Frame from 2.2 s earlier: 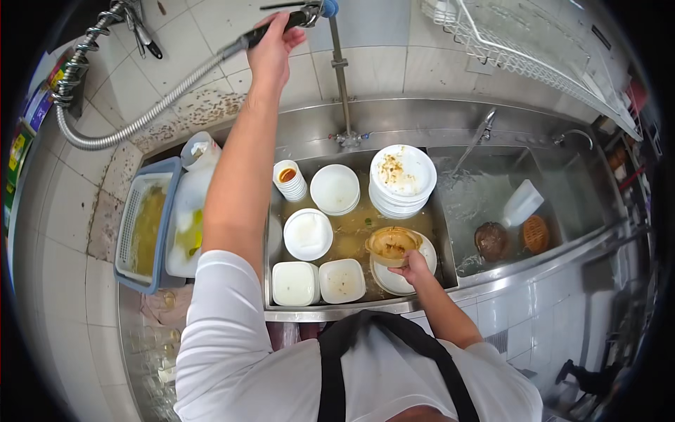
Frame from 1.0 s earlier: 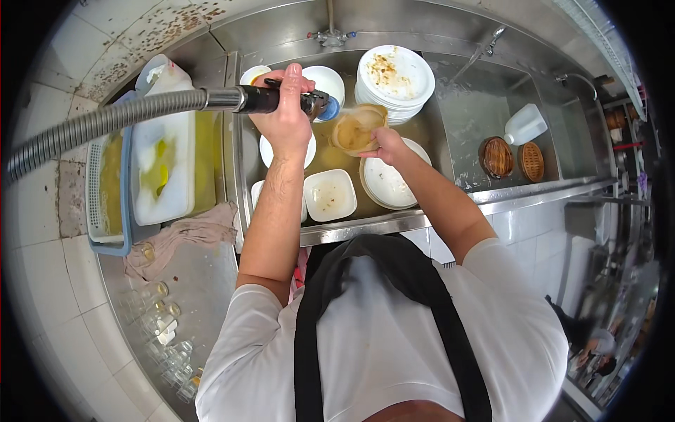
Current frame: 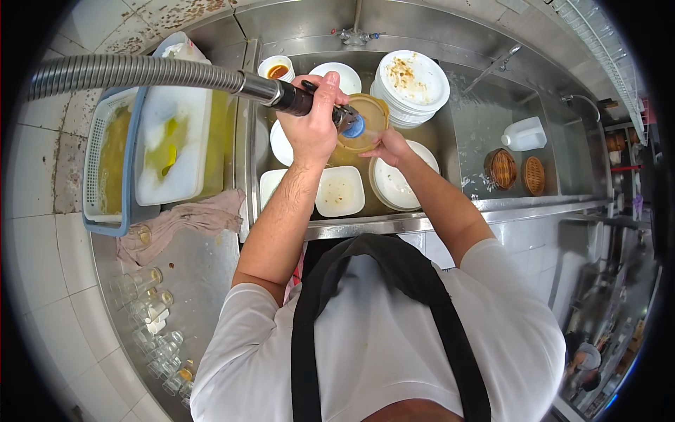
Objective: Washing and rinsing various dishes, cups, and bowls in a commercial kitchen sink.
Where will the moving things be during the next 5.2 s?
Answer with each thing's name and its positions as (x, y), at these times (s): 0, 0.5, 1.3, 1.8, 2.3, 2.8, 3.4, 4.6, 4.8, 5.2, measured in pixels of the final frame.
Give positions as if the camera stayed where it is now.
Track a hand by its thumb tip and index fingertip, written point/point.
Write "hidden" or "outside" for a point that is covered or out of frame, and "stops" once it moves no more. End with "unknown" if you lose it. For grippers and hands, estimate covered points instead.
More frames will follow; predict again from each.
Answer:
pre-rinse spray nozzle: (314, 105) (313, 112) (306, 111) (316, 123) (308, 132) (310, 138) (319, 110) outside stops
tan bowl: (362, 121) (364, 128) (385, 96) (377, 121) (372, 130) (381, 121) (392, 119) (403, 121) (313, 95) (162, 118)
left hand: (331, 78)/(328, 85) (321, 83)/(323, 91) (321, 78)/(315, 82) (332, 91)/(330, 93) (316, 98)/(315, 99) (325, 104)/(320, 106) (327, 79)/(323, 79) outside (270, 125)/(268, 115) (250, 305)/(251, 304)
right hand: (375, 139)/(370, 124) (377, 144)/(375, 119) (401, 114)/(410, 90) (390, 140)/(389, 118) (392, 140)/(392, 119) (394, 138)/(395, 123) (403, 135)/(410, 116) (421, 135)/(423, 116) (348, 103)/(340, 87) (184, 104)/(184, 96)

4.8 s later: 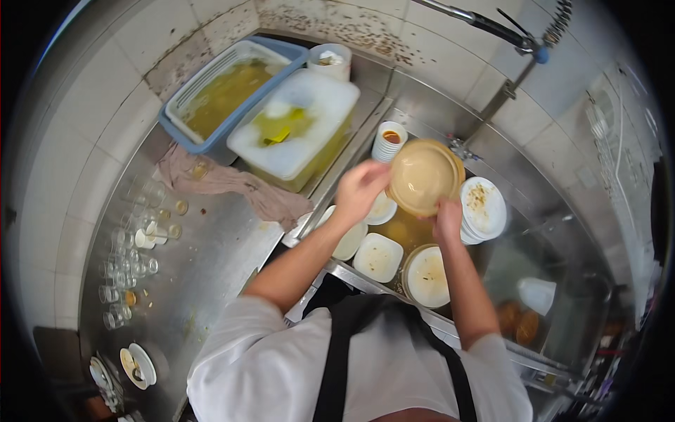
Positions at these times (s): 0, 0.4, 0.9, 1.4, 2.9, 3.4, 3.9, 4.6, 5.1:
tan bowl: (425, 177) (313, 101) (323, 105) (305, 114) stops
clear glass mug: hidden hidden hidden (127, 419) (127, 419) (129, 413) (143, 407) stops
folded white napkin: hidden hidden (121, 416) (121, 416) (121, 416) (131, 411) (146, 407) (149, 410) hidden
left hand: (387, 176)/(387, 168) (244, 294)/(245, 294) (243, 361)/(242, 361) (161, 379)/(162, 383) (135, 414)/(137, 414) (134, 412)/(133, 411) (152, 412)/(151, 409) (152, 416)/(150, 411) outside
right hand: (438, 198)/(438, 183) (322, 107)/(323, 100) (313, 114)/(309, 111) (278, 205)/(280, 183) (155, 384)/(156, 383) (144, 407)/(145, 405) stops

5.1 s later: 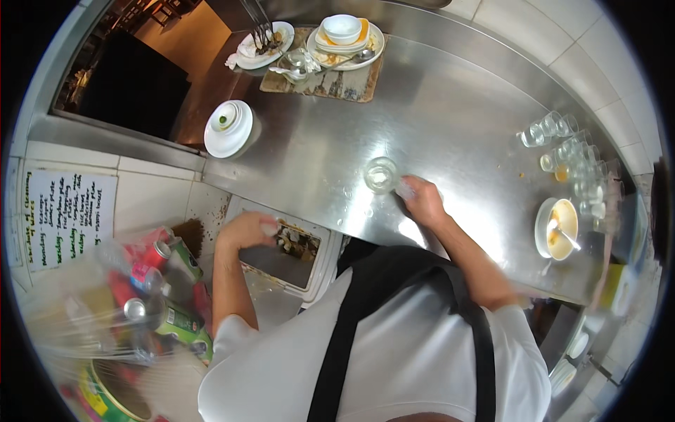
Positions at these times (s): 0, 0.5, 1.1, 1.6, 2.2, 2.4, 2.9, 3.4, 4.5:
clear glass mug: (381, 175) (426, 184) (437, 187) (489, 216) (594, 250) (603, 246) (606, 238) (615, 243) (615, 243)
small glass and small pitcher: (298, 64) (298, 64) (308, 63) (306, 92) (504, 168) (513, 165) (521, 174) (533, 169) (533, 169)
left hand: (272, 238)/(274, 225) (276, 65)/(276, 66) (284, 62)/(292, 48) (300, 89)/(298, 88) (502, 173)/(501, 170) (511, 175)/(512, 170) (523, 179)/(523, 172) (540, 164)/(531, 154) (499, 204)/(494, 202)
right hand: (401, 190)/(399, 183) (441, 203)/(441, 195) (447, 210)/(449, 201) (485, 233)/(482, 233) (584, 263)/(582, 262) (598, 254)/(596, 254) (603, 249)/(603, 251) (553, 209)/(558, 195) (650, 225)/(655, 232)

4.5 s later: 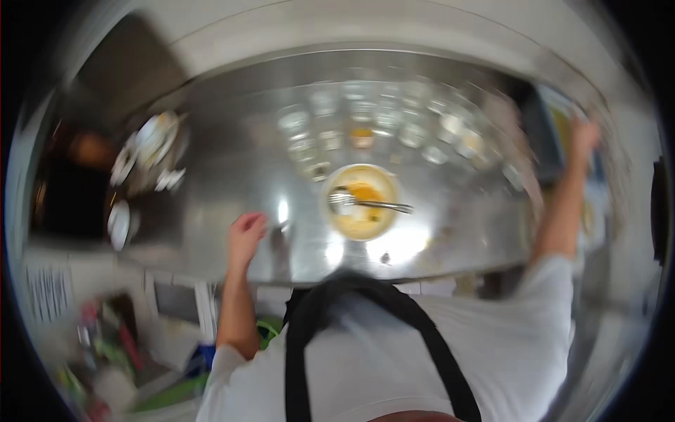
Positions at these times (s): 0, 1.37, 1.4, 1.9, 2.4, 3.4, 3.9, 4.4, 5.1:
white plate with small bowls and lime: (120, 225) (145, 213) (146, 215) (157, 207) stops
white dinner plate with food scraps: (124, 162) (124, 162) (124, 162) (130, 165) (135, 229) (150, 243) (150, 243) (150, 240) (200, 240)
bunch of forks and spoons: (121, 155) (121, 155) (121, 155) (127, 162) (131, 226) (148, 240) (148, 240) (146, 236) (196, 238)
crumpled white napkin: (170, 179) (164, 177) (163, 178) (164, 177) (176, 175) (180, 171) (131, 287) hidden hidden
crumpled pinkish-white tissue: (114, 176) (114, 176) (114, 176) (114, 176) (114, 176) (120, 280) hidden hidden hidden
left hand: (263, 215)/(265, 214) (147, 230)/(147, 221) (144, 222)/(144, 216) (125, 183)/(127, 183) (136, 249)/(134, 247) (127, 277)/(125, 275) (145, 271)/(147, 271) (148, 263)/(148, 263) (192, 280)/(194, 278)
right hand: (577, 114)/(593, 118) (177, 187)/(172, 177) (178, 187)/(173, 178) (177, 185)/(176, 180) (188, 179)/(185, 176) (190, 176)/(188, 171) (152, 286)/(151, 279) (171, 252)/(174, 254) (224, 240)/(228, 240)

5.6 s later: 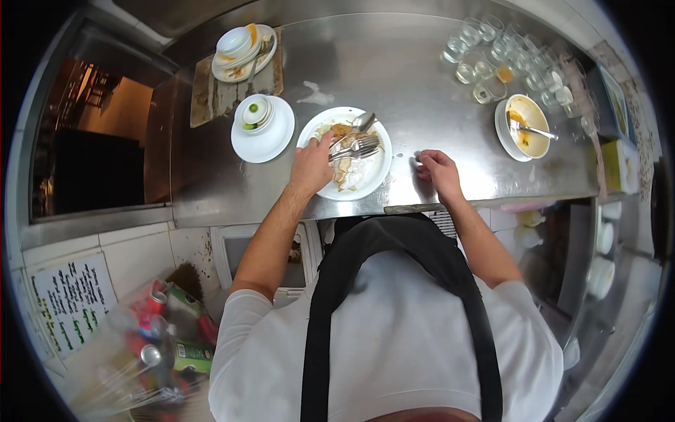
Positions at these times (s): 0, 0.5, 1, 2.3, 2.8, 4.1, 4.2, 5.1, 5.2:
white plate with small bowls and lime: (262, 127) (262, 127) (262, 127) (262, 127) (262, 127) (498, 109) (534, 129) (560, 141) (557, 141)
white dinner plate with food scraps: (346, 153) (344, 153) (324, 166) (262, 259) (295, 181) (589, 220) (592, 215) (594, 167) (594, 166)
bunch of forks and spoons: (352, 140) (338, 137) (274, 203) (281, 264) (220, 202) (452, 115) (494, 131) (540, 140) (538, 138)
left hand: (324, 165)/(331, 135) (329, 164)/(324, 150) (285, 222)/(291, 223) (288, 289)/(282, 283) (238, 204)/(240, 207) (479, 122)/(471, 114) (515, 137)/(508, 129) (549, 145)/(544, 141) (545, 143)/(540, 139)
right hand: (422, 156)/(420, 154) (377, 168)/(378, 168) (358, 167)/(350, 156) (277, 240)/(276, 236) (341, 181)/(332, 167) (577, 243)/(579, 230) (580, 237)/(582, 224) (585, 186)/(580, 190) (584, 190)/(580, 196)

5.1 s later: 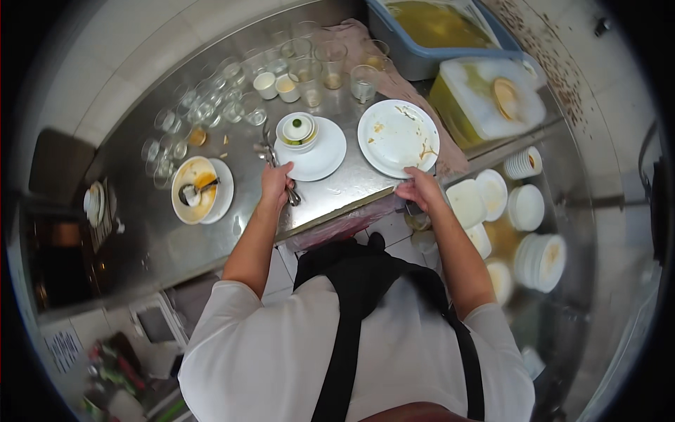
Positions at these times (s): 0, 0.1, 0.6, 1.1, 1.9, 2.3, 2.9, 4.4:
bunch of forks and spoons: (276, 166) (278, 163) (405, 77) hidden hidden hidden hidden hidden
stack of dirty plates and bowls: (95, 204) (95, 204) (95, 204) (95, 204) (95, 204) (95, 204) (101, 208) (421, 281)
left hand: (292, 163)/(285, 162) (288, 162)/(281, 162) (398, 38)/(396, 48) (331, 216)/(316, 178) (151, 269)/(153, 264) (112, 226)/(121, 227) (109, 217)/(109, 214) (365, 264)/(382, 248)
right hand: (407, 171)/(405, 178) (404, 178)/(404, 189) (439, 226)/(433, 234) (407, 231)/(400, 236) (210, 236)/(213, 239) (198, 225)/(200, 229) (209, 273)/(212, 274) (402, 356)/(397, 353)

